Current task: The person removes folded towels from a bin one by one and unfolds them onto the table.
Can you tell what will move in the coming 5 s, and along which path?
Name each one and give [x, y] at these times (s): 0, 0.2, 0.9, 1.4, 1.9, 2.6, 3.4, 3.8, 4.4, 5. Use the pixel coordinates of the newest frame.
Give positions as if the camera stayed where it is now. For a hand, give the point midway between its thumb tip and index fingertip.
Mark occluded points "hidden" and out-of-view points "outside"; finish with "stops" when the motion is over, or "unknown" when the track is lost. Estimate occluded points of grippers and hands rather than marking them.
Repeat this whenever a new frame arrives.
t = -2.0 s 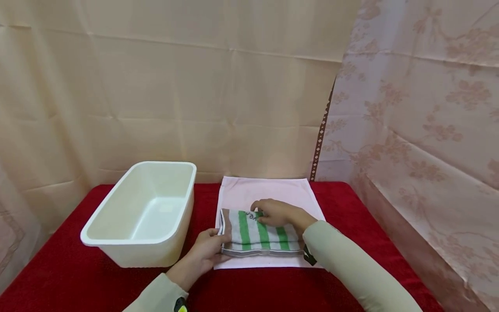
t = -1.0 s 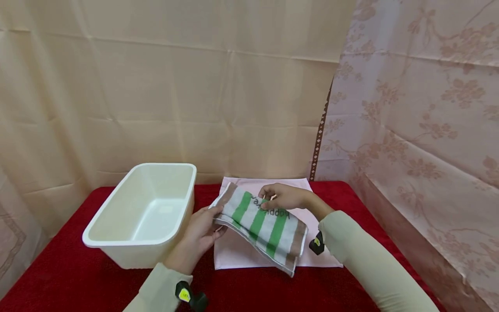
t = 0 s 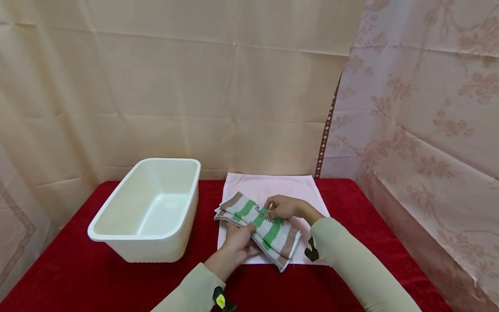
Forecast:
green, white and brown striped towel: [260, 227] [259, 226] [258, 224] [248, 238] [235, 258] [225, 263] [224, 264] [224, 264] [224, 262] [243, 262]
left hand: [250, 222] [246, 218] [243, 217] [233, 225] [222, 240] [209, 249] [205, 270] [203, 277] stops
right hand: [266, 215] [266, 214] [267, 214] [262, 228] [252, 250] [246, 259] [225, 259] [215, 279] [231, 279] [280, 275]

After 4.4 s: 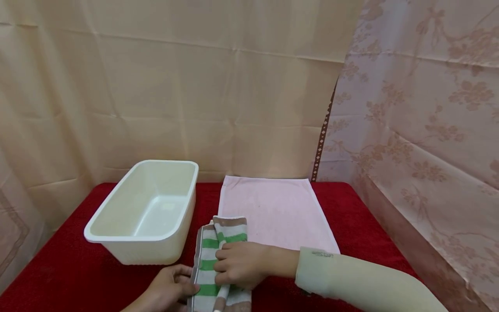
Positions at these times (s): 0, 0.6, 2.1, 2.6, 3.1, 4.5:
green, white and brown striped towel: [221, 264] [240, 265] stops
right hand: [228, 282] [276, 278] [242, 259] [209, 267] [197, 274] [249, 261]

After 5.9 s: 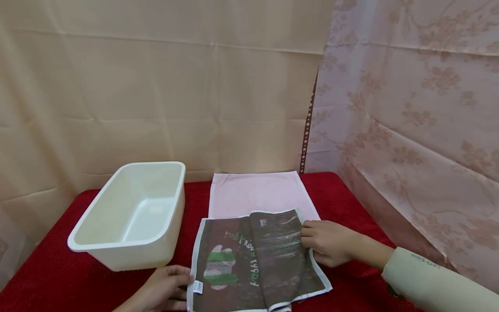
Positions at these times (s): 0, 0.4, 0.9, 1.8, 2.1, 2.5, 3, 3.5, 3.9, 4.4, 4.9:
green, white and brown striped towel: [256, 262] [262, 260] [269, 258] [273, 259] [273, 258] [273, 258] [274, 258] [277, 258] [281, 259] [281, 259] hidden
right hand: [311, 250] [330, 247] [345, 246] [347, 230] [342, 223] [346, 230] [350, 239] [361, 244] [355, 235] [342, 219] unknown

